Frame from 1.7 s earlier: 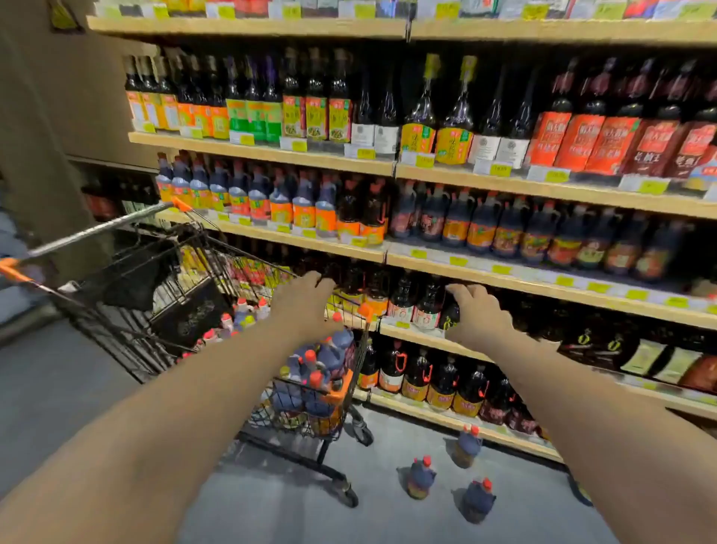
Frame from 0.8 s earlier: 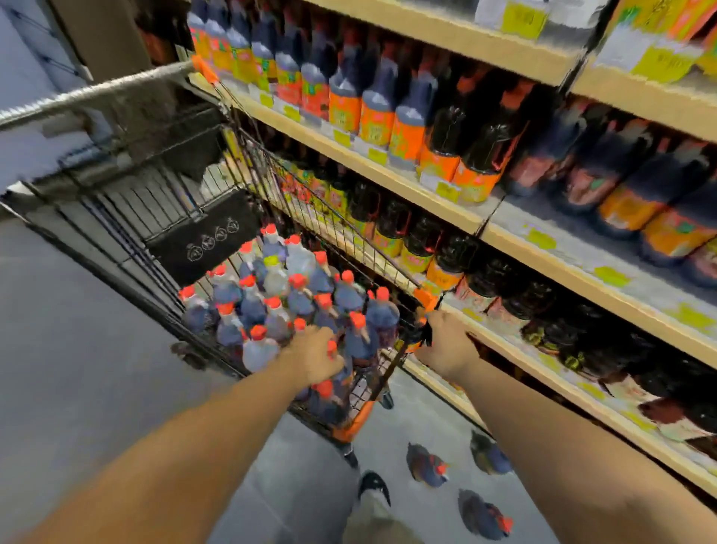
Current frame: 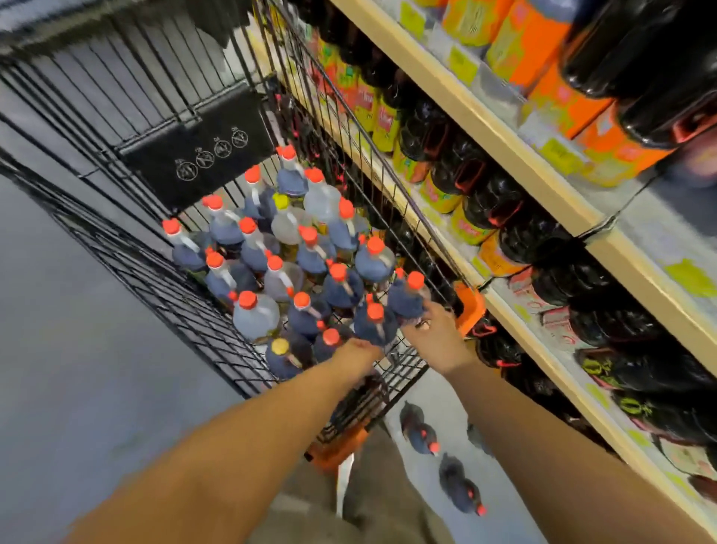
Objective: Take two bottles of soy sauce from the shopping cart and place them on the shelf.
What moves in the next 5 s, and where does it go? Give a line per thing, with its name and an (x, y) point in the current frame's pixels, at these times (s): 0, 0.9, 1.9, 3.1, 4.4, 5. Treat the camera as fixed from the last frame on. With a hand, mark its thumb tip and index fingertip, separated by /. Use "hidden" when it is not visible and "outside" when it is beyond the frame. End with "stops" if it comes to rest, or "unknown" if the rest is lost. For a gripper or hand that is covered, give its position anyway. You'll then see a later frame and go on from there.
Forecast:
soy sauce jug with pink label: (408, 299) (409, 300) (540, 307) outside outside outside
soy sauce jug with dark red label: (374, 326) (379, 333) (416, 250) (530, 225) (637, 332) outside
left hand: (376, 354)/(375, 356) (402, 343)/(401, 339) (475, 208)/(450, 248) (649, 171)/(602, 184) outside outside
right hand: (398, 325)/(404, 315) (417, 311)/(417, 304) (552, 271)/(618, 298) outside (590, 383)/(698, 380) outside

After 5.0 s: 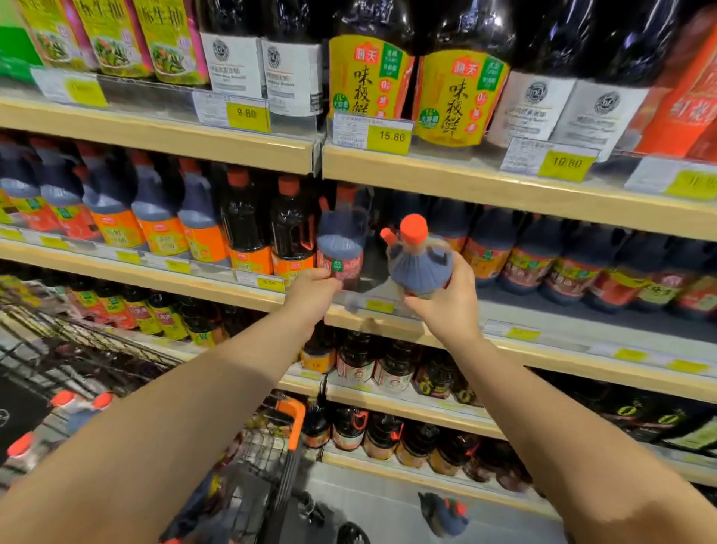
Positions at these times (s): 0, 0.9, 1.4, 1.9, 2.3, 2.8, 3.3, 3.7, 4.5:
soy sauce jug with dark red label: (420, 262) (391, 251) (392, 245) (383, 248) stops
soy sauce jug with orange label: outside outside outside outside outside outside outside outside (202, 529)
left hand: (341, 282)/(343, 280) (339, 278)/(346, 234) (330, 292)/(354, 243) (326, 295)/(338, 264) (162, 505)/(151, 518) outside outside outside outside
right hand: (400, 293)/(429, 253) (383, 276)/(413, 245) (398, 294)/(389, 251) (380, 310)/(368, 275) (256, 467)/(260, 434) outside outside outside (207, 532)/(214, 506)

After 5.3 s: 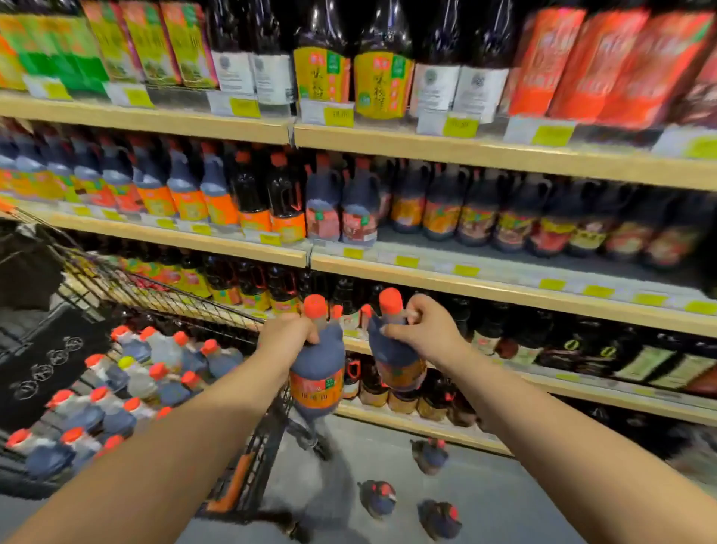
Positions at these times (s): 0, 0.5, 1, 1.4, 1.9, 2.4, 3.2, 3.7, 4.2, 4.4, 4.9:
soy sauce jug with orange label: (395, 347) (431, 245) (398, 215) (393, 210) (398, 209) (412, 203) (412, 203) (396, 214) stops
soy sauce jug with orange label: (317, 361) (351, 317) (339, 267) (334, 270) (345, 256) (394, 260) (440, 254) (440, 216) stops
left hand: (322, 336)/(310, 337) (352, 283)/(346, 283) (343, 246)/(333, 246) (331, 251)/(329, 246) (347, 237)/(342, 235) (394, 227)/(406, 232) (417, 248)/(427, 247) (394, 240)/(377, 219) (404, 236)/(375, 212) (405, 234)/(374, 211) (406, 232)/(386, 204)
right hand: (381, 326)/(412, 319) (426, 242)/(452, 244) (397, 215)/(415, 214) (383, 209)/(407, 205) (392, 208)/(409, 214) (393, 287)/(415, 267) (431, 285)/(455, 251) (429, 243)/(453, 225) (429, 245)/(446, 231) (432, 244)/(459, 220) (429, 251)/(443, 211)

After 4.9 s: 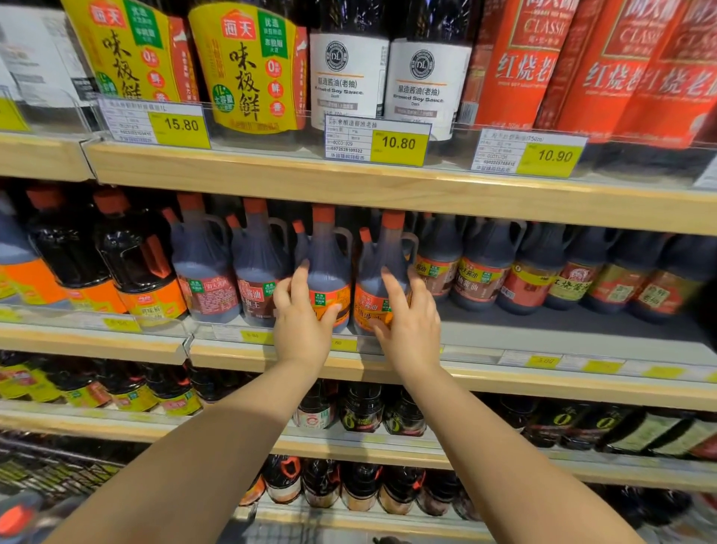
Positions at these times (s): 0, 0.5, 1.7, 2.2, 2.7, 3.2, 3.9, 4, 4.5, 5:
soy sauce jug with brown-yellow label: hidden hidden (58, 532) (58, 532) (58, 532) (35, 542) outside outside outside outside
left hand: (335, 303)/(302, 262) (317, 373)/(296, 325) outside outside outside outside outside outside outside outside
right hand: (372, 326)/(387, 270) (371, 362)/(379, 303) outside outside outside/(68, 533) outside/(39, 539) outside outside outside outside

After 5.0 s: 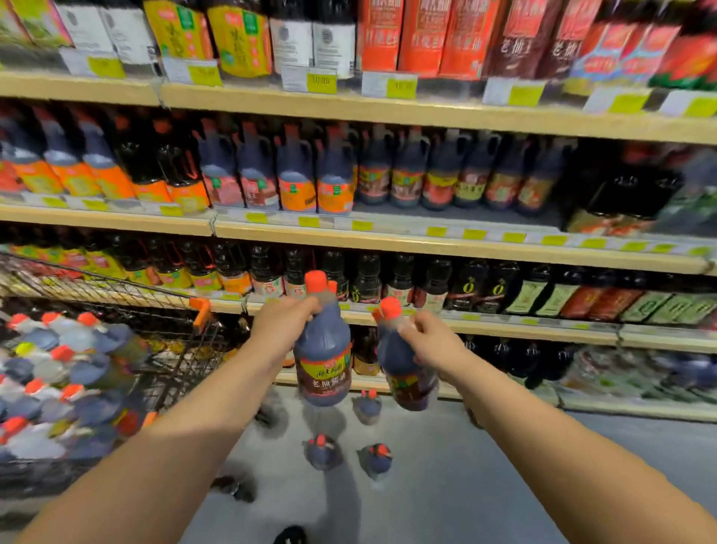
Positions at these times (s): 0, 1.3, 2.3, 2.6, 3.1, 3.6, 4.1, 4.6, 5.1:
soy sauce jug with brown-yellow label: (404, 361) (368, 170) (381, 157) (381, 157) (381, 157) (381, 157) (375, 166) stops
soy sauce jug with brown-yellow label: (323, 348) (326, 231) (342, 213) (387, 211) (448, 203) (428, 180) (411, 180) stops
left hand: (322, 303)/(308, 318) (329, 204)/(319, 213) (347, 190)/(346, 195) (391, 170)/(399, 179) (465, 174)/(461, 181) (370, 192)/(372, 189) (372, 199)/(371, 168) (377, 204)/(378, 170) (382, 200)/(379, 170)
right hand: (398, 324)/(412, 334) (369, 170)/(387, 169) (383, 212)/(398, 200) (374, 253)/(391, 243) (408, 241)/(438, 233) (411, 206)/(437, 186) (398, 207)/(419, 203) (404, 205)/(420, 172) (408, 202)/(422, 175)

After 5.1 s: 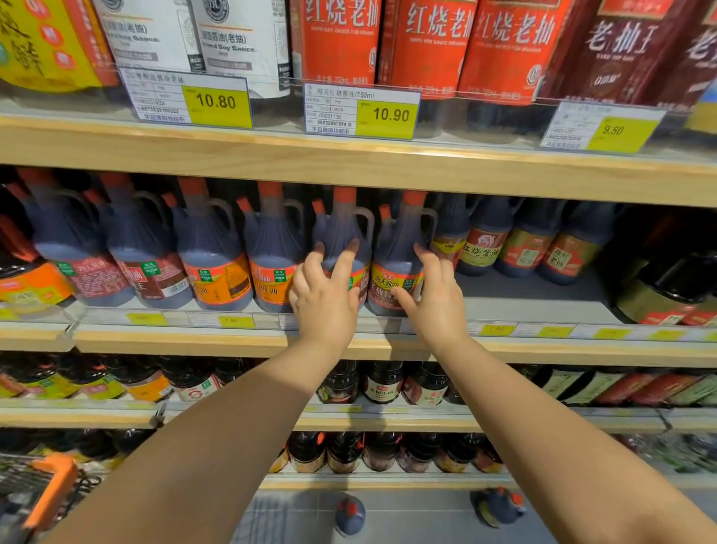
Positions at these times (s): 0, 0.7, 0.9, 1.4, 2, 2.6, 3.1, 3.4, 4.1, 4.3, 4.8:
left hand: (353, 286)/(347, 240) outside outside outside outside outside outside outside outside unknown
right hand: (396, 288)/(416, 245) outside/(323, 468) outside outside outside outside outside outside outside outside outside

